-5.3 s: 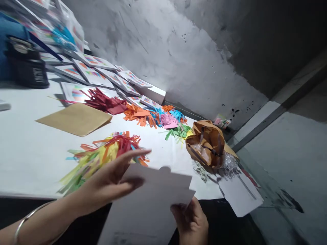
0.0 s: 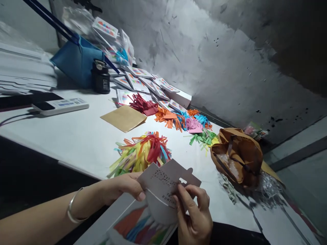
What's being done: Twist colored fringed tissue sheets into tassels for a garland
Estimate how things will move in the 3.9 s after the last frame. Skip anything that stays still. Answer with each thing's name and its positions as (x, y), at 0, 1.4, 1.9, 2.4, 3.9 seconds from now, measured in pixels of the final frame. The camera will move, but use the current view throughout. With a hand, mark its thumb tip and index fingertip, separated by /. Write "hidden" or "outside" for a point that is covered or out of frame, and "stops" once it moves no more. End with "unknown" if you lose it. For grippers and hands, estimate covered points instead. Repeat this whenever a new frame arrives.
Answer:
white cardboard tassel bunting package: (143, 216) (155, 192) (207, 211) (162, 216) (169, 204)
left hand: (139, 203)/(164, 194) (146, 174)/(158, 172) outside/(207, 187) (165, 199)/(167, 201) (163, 209)/(167, 179)

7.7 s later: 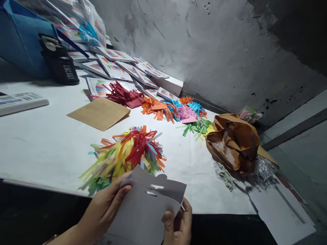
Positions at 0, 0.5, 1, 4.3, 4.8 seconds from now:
white cardboard tassel bunting package: (143, 214) (146, 213) (142, 215) (151, 208) (147, 210)
left hand: (129, 185)/(136, 173) (129, 185)/(120, 179) (128, 183)/(119, 189) (127, 206)/(129, 210) (127, 200)/(124, 214)
right hand: (169, 209)/(175, 201) (177, 209)/(180, 210) (181, 204)/(180, 208) unknown

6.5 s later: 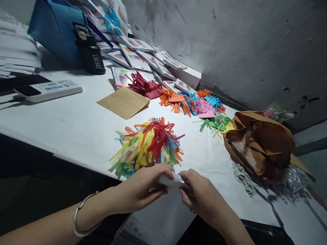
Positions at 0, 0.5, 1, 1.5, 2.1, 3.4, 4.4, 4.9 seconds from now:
white cardboard tassel bunting package: (158, 216) (159, 218) (154, 220) (151, 221) (152, 222) (156, 218) (105, 198) (42, 169)
left hand: (163, 188)/(174, 181) (166, 185)/(174, 179) (167, 189)/(175, 179) (170, 192)/(180, 177) (164, 191)/(179, 180) (173, 179)/(177, 174) (131, 184)/(145, 183) unknown
right hand: (185, 190)/(176, 181) (188, 192)/(176, 178) (187, 192)/(179, 184) (188, 187)/(187, 189) (188, 188)/(187, 190) (181, 195)/(193, 207) unknown

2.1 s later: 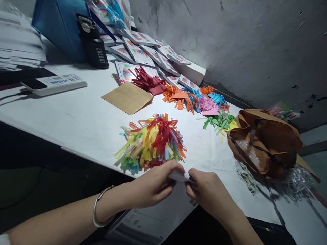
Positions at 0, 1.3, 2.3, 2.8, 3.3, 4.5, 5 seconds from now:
white cardboard tassel bunting package: (157, 214) (162, 211) (115, 190) (53, 160) (2, 135) (110, 213) (110, 213)
tan sheet of clear round stickers: (128, 98) (128, 98) (128, 98) (128, 98) (98, 93) (162, 191) (166, 194)
left hand: (169, 185)/(183, 176) (177, 174)/(181, 170) (138, 177)/(151, 177) unknown
right hand: (192, 184)/(190, 185) (184, 190)/(196, 202) unknown

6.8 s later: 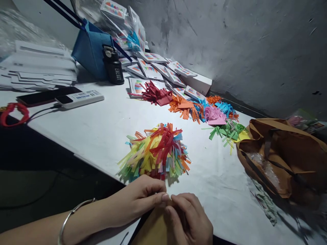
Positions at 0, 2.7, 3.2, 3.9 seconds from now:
white cardboard tassel bunting package: (115, 236) (123, 222) (148, 224) (158, 221)
tan sheet of clear round stickers: (156, 228) (137, 123) stops
left hand: (171, 196)/(151, 206) (156, 179)/(158, 180) (179, 181)/(170, 188) (175, 184)/(192, 194)
right hand: (173, 207)/(170, 200) (202, 196)/(232, 180) (194, 212)/(191, 214) (210, 219)/(190, 200)

